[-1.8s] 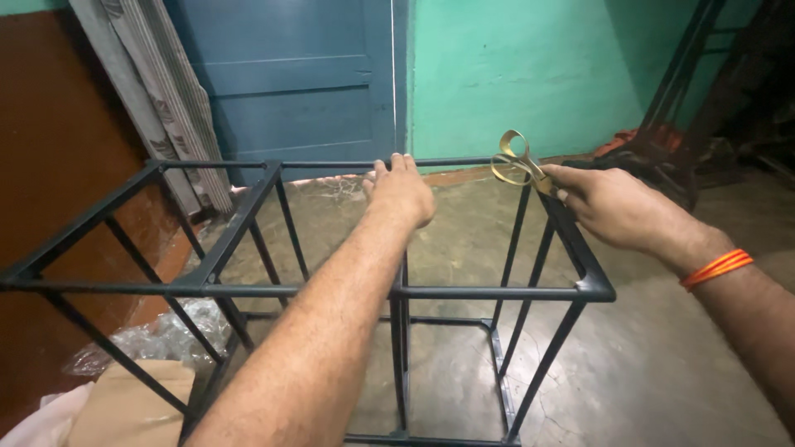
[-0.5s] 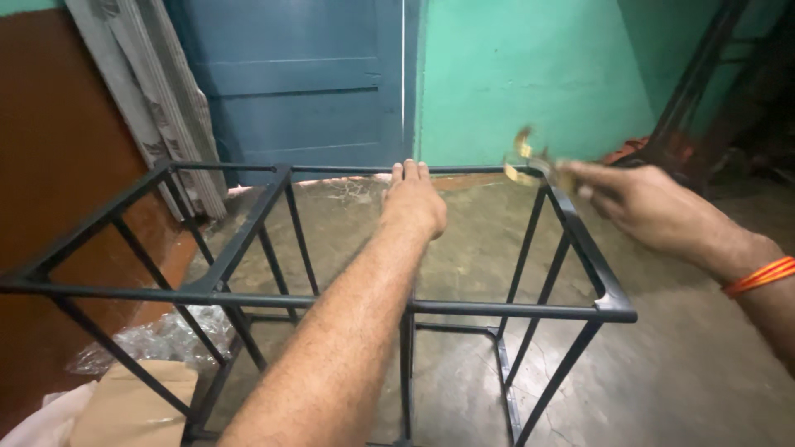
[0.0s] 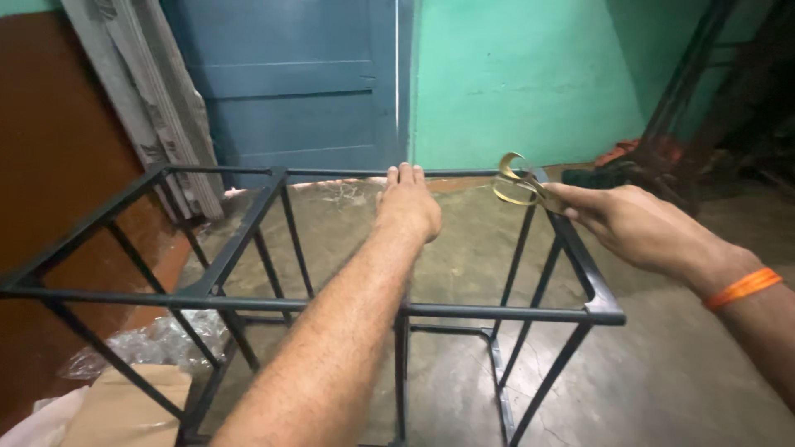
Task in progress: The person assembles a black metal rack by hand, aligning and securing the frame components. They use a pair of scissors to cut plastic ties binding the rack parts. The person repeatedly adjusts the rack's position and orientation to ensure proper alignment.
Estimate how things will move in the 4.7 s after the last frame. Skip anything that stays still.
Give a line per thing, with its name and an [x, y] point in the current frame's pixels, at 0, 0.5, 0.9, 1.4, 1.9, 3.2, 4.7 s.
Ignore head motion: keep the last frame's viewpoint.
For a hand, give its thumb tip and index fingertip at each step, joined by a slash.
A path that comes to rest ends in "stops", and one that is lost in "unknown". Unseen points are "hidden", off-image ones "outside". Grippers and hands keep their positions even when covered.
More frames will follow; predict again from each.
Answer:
black metal rack: [345, 300] [346, 303] [340, 308] [343, 307] [342, 311] [351, 303] [400, 317]
brass-handled scissors: [542, 196] [545, 195] [542, 148] [531, 150] [540, 132] [524, 162] [464, 170]
left hand: [420, 207]/[411, 165] [428, 203]/[434, 168] [423, 201]/[431, 171] [426, 200]/[431, 171] [427, 201]/[432, 173] [290, 192]/[294, 156] [351, 207]/[348, 174]
right hand: [559, 217]/[543, 184] [567, 210]/[551, 178] [559, 160]/[550, 132] [544, 163]/[538, 139] [550, 168]/[538, 148] [553, 177]/[528, 155] [485, 172]/[467, 147]

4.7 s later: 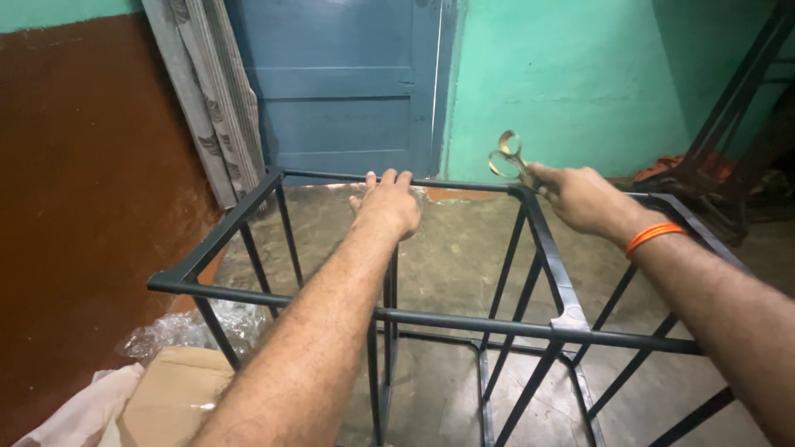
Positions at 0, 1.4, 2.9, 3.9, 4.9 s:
black metal rack: [450, 319] [456, 312] [474, 284] [469, 286] [502, 284]
brass-handled scissors: [527, 175] [541, 212] [600, 204] [581, 229] [508, 171]
left hand: [407, 207]/[404, 174] [440, 215]/[425, 183] [548, 292]/[527, 274] [558, 294]/[521, 272] [484, 216]/[435, 173]
right hand: [549, 179]/[530, 152] [561, 227]/[540, 188] [614, 231]/[602, 194] [610, 263]/[589, 218] [521, 183]/[514, 153]

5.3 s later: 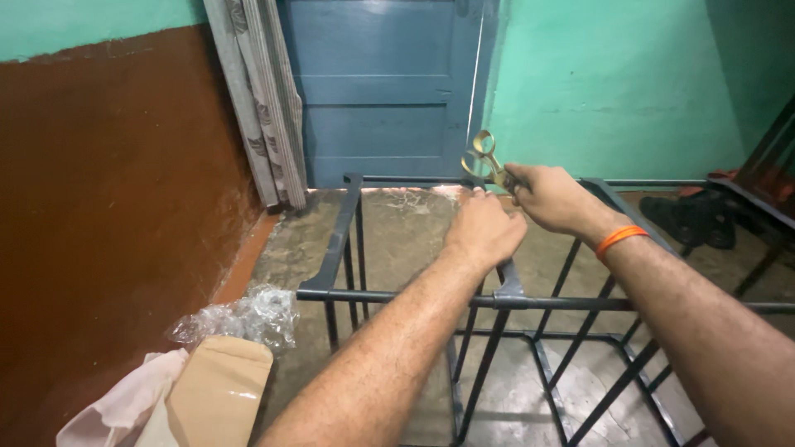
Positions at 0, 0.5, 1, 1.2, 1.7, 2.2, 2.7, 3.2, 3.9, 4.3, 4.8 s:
brass-handled scissors: [499, 175] [473, 149] [465, 172] [467, 169] [486, 178] [488, 174] [487, 199] [493, 201] [515, 224] [516, 240] [526, 237]
left hand: [516, 216]/[491, 209] [504, 219]/[490, 204] [505, 227]/[497, 225] [507, 217]/[497, 214] [497, 236]/[487, 218] [486, 253]/[477, 249] [492, 246]/[488, 227] [492, 309]/[505, 234] [510, 299]/[500, 244] [509, 299]/[471, 269] [512, 299]/[464, 262]
right hand: [519, 186]/[505, 167] [500, 169]/[485, 144] [484, 187]/[472, 160] [491, 192]/[472, 161] [503, 191]/[493, 163] [515, 206]/[497, 173] [513, 222]/[498, 191] [519, 221]/[503, 187] [551, 255]/[532, 210] [551, 274]/[532, 225] [572, 273]/[544, 225]

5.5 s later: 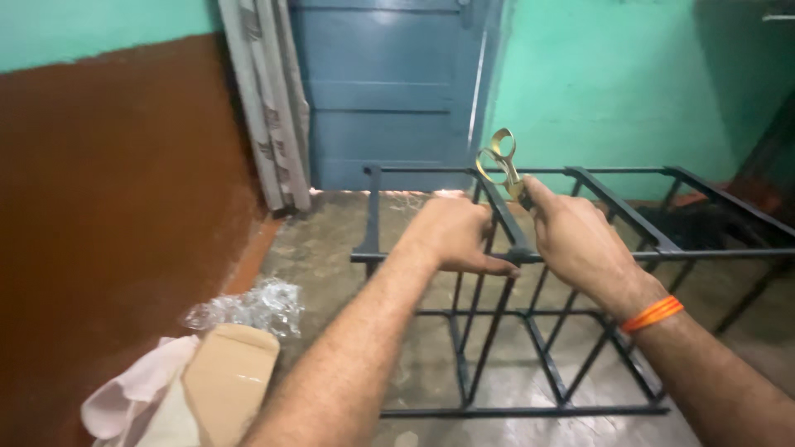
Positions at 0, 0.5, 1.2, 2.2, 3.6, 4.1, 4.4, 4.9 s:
black metal rack: [544, 273] [551, 272] [560, 291] [575, 291] [575, 298] stops
brass-handled scissors: [514, 185] [481, 190] [514, 221] [457, 171] [445, 152] [453, 156] [441, 154] [439, 183]
left hand: [511, 277]/[478, 242] [452, 222]/[417, 199] [426, 221]/[421, 211] [452, 236]/[434, 196] [445, 231]/[432, 195] [451, 228]/[418, 207] [444, 231]/[435, 234] [442, 231]/[437, 234]
right hand: [542, 213]/[527, 181] [512, 216]/[490, 184] [562, 241]/[523, 211] [475, 185]/[467, 163] [472, 175]/[456, 154] [473, 175]/[461, 148] [468, 181]/[453, 151] [472, 200]/[454, 171]

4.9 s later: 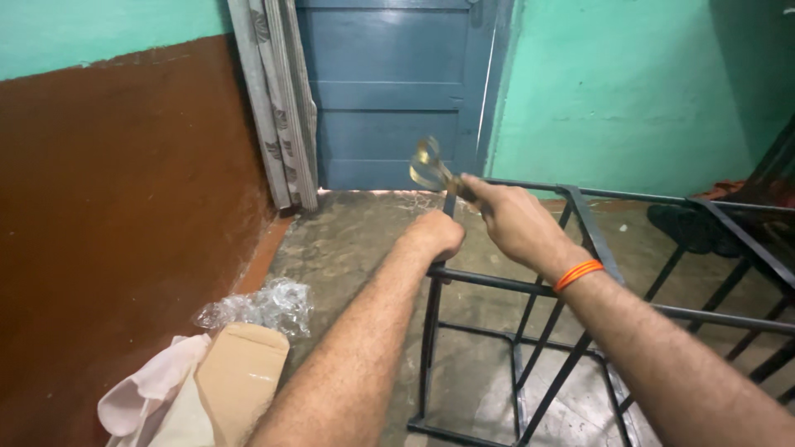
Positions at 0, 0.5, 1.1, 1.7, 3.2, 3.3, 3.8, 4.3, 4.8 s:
brass-handled scissors: [452, 183] [476, 178] [443, 220] [438, 211] [440, 240] [447, 235] [511, 280] [507, 372] [485, 417]
left hand: [454, 231]/[448, 234] [465, 207]/[462, 224] [446, 209]/[462, 211] [443, 222]/[459, 229] [440, 228]/[457, 233] [441, 228]/[457, 234] [422, 258]/[431, 248] [432, 342]/[431, 330] [433, 359]/[431, 350]
right hand: [485, 201]/[468, 171] [495, 203]/[491, 168] [484, 255]/[477, 208] [488, 260]/[475, 222] [481, 274]/[465, 229] [483, 266]/[479, 220] [526, 320]/[532, 287] [517, 403]/[517, 389] outside/[504, 434]

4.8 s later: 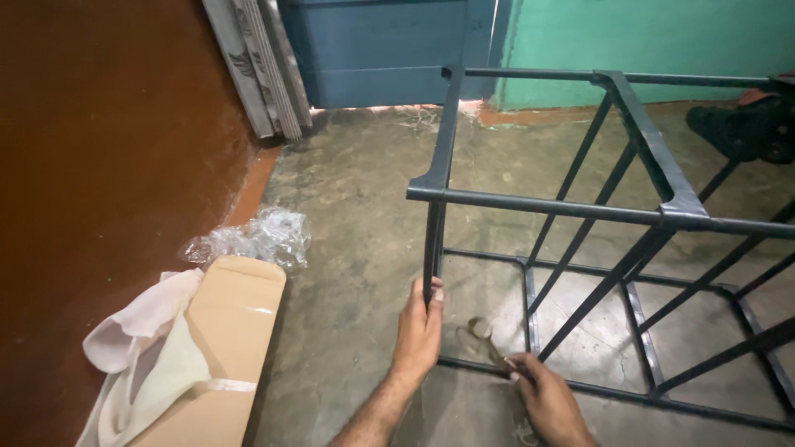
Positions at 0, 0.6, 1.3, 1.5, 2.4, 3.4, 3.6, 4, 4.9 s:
black metal rack: [627, 230] [625, 218] [628, 213] [628, 211] [626, 203] [581, 258] [591, 254] [576, 246] [547, 223]
brass-handled scissors: [499, 359] [503, 407] [503, 407] [503, 407] [503, 407] [503, 407] [503, 407] [503, 407] hidden
left hand: [438, 292]/[436, 281] [443, 272]/[448, 278] [426, 244]/[415, 220] [424, 266]/[399, 226] [532, 385]/[534, 334] [520, 322]/[517, 300] [524, 350]/[536, 344] [539, 338]/[523, 315] [489, 276]/[482, 259]
right hand: [513, 375]/[512, 362] [541, 341]/[559, 352] [561, 242]/[554, 265] [561, 226]/[549, 250] [538, 261]/[555, 233] [544, 280]/[539, 257] [601, 323]/[615, 309] [632, 327]/[687, 331] [636, 290]/[644, 285]

